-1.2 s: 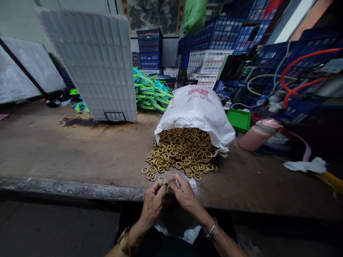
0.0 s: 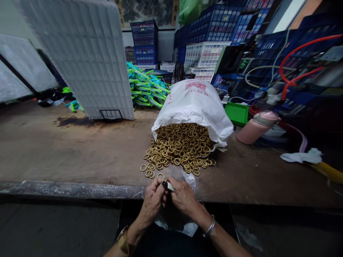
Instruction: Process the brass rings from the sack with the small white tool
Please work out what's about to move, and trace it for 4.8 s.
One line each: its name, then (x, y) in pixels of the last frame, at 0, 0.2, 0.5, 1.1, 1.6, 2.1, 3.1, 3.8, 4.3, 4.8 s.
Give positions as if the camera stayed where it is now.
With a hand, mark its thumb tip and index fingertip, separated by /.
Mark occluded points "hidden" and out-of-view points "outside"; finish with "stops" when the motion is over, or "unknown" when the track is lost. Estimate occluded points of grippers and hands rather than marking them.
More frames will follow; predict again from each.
small white tool with dark blade: (169, 186) (169, 186) (168, 176) (164, 175) (171, 178) (172, 178) (166, 185) (150, 173) (156, 170) (169, 176)
handful of brass rings: (162, 186) (162, 186) (161, 193) (152, 197) (161, 183) (161, 184) (158, 186) (137, 201) (142, 196) (157, 178)
left hand: (166, 182)/(165, 187) (166, 184)/(165, 190) (160, 190)/(163, 198) (153, 182)/(154, 186) (162, 181)/(161, 186) (161, 182)/(161, 190) (159, 184)/(159, 192) (140, 185)/(143, 186) (145, 179)/(145, 182) (157, 177)/(157, 182)
right hand: (174, 191)/(167, 189) (176, 189)/(169, 185) (173, 180)/(168, 177) (167, 178)/(163, 176) (165, 176)/(166, 182) (165, 177)/(167, 184) (172, 190)/(164, 187) (154, 175)/(153, 171) (158, 172)/(156, 171) (162, 174)/(162, 177)

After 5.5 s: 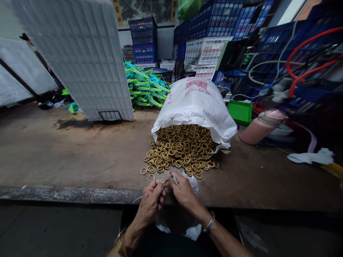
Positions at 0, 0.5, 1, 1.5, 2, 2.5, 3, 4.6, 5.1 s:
small white tool with dark blade: (175, 179) (168, 186) (159, 177) (153, 175) (167, 184) (175, 178) (176, 178) (172, 175) (171, 178)
handful of brass rings: (165, 184) (162, 188) (144, 204) (138, 198) (154, 196) (162, 189) (165, 185) (171, 218) hidden
left hand: (162, 182)/(163, 189) (164, 183)/(163, 191) (147, 188)/(149, 197) (140, 186)/(140, 188) (158, 180)/(159, 184) (165, 182)/(165, 187) (165, 182)/(163, 186) (176, 224)/(171, 228) unknown
right hand: (170, 180)/(169, 185) (173, 191)/(166, 189) (163, 180)/(161, 177) (160, 182)/(156, 175) (167, 186)/(163, 185) (168, 178)/(169, 187) (169, 177)/(171, 184) (179, 178)/(174, 175) (182, 182)/(174, 178)

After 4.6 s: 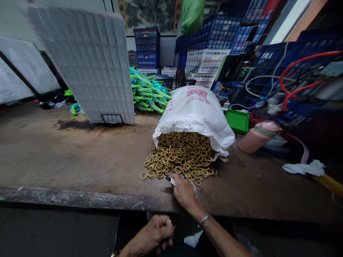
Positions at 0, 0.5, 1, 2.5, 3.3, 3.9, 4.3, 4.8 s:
small white tool with dark blade: (171, 181) (171, 184) (166, 162) (176, 169) (181, 197) (186, 194) (190, 192) (187, 196)
loose pile of brass rings: (173, 162) (173, 162) (172, 161) (166, 177) (171, 177) (174, 175) stops
right hand: (179, 185)/(173, 181) (181, 188)/(173, 184) (170, 164)/(166, 154) (180, 171)/(173, 162) (180, 196)/(179, 194) unknown

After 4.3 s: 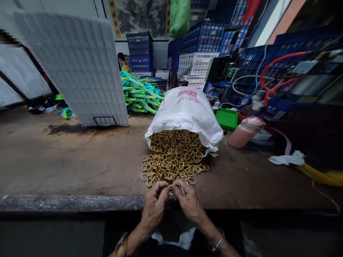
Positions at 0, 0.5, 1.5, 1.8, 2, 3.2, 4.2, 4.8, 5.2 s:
small white tool with dark blade: (181, 188) (179, 192) (179, 189) (182, 186) (179, 185) (176, 191) (175, 193) (171, 197) (180, 180)
handful of brass rings: (170, 189) (168, 191) (171, 204) (165, 203) (165, 199) (166, 196) (166, 194) (163, 196) (157, 209)
left hand: (168, 188)/(169, 186) (170, 194)/(169, 204) (170, 205)/(170, 213) (164, 198)/(166, 203) (162, 197)/(165, 199) (165, 193)/(166, 199) (163, 193)/(165, 201) (165, 196)/(164, 204) (160, 192)/(163, 200)
right hand: (173, 185)/(173, 191) (169, 190)/(172, 197) (183, 198)/(176, 193) (184, 188)/(181, 185) (182, 188)/(179, 185) (168, 187)/(170, 199) (169, 191)/(170, 198) (175, 204)/(167, 201) (180, 180)/(177, 178)

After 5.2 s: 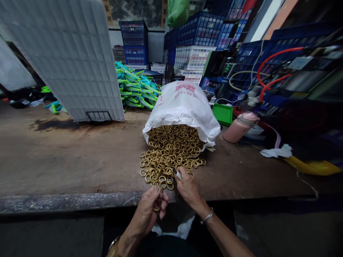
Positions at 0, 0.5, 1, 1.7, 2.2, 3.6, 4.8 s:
small white tool with dark blade: (178, 174) (173, 170) (175, 176) (176, 175) (176, 177) (179, 175) (177, 178)
handful of brass rings: (157, 204) (155, 202) (161, 186) (165, 183) (166, 182) (154, 201) (161, 188)
left hand: (161, 187)/(163, 195) (159, 187)/(159, 189) (166, 181)/(164, 180) (168, 180)/(168, 184) (166, 182)/(166, 186) (157, 184)/(160, 191) (164, 182)/(163, 189)
right hand: (179, 175)/(175, 173) (173, 171)/(172, 170) (168, 174)/(169, 177) (168, 174)/(170, 178) (169, 175)/(170, 179) (177, 175)/(176, 174) (167, 178)/(171, 185)

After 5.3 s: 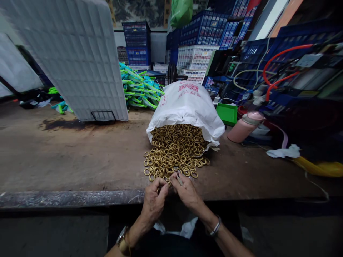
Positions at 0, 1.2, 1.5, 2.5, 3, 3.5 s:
small white tool with dark blade: (179, 179) (179, 178) (173, 188) (179, 171) (182, 172) (179, 182)
handful of brass rings: (166, 186) (168, 185) (166, 188) (159, 200) (161, 195) (165, 185)
left hand: (169, 185)/(169, 190) (167, 184)/(166, 192) (169, 184)/(166, 189) (162, 185)/(165, 185) (164, 180)/(163, 186) (168, 180)/(166, 187)
right hand: (170, 177)/(173, 185) (171, 178)/(172, 186) (176, 193)/(171, 192) (180, 173)/(180, 171) (181, 173)/(179, 173) (170, 180)/(172, 185)

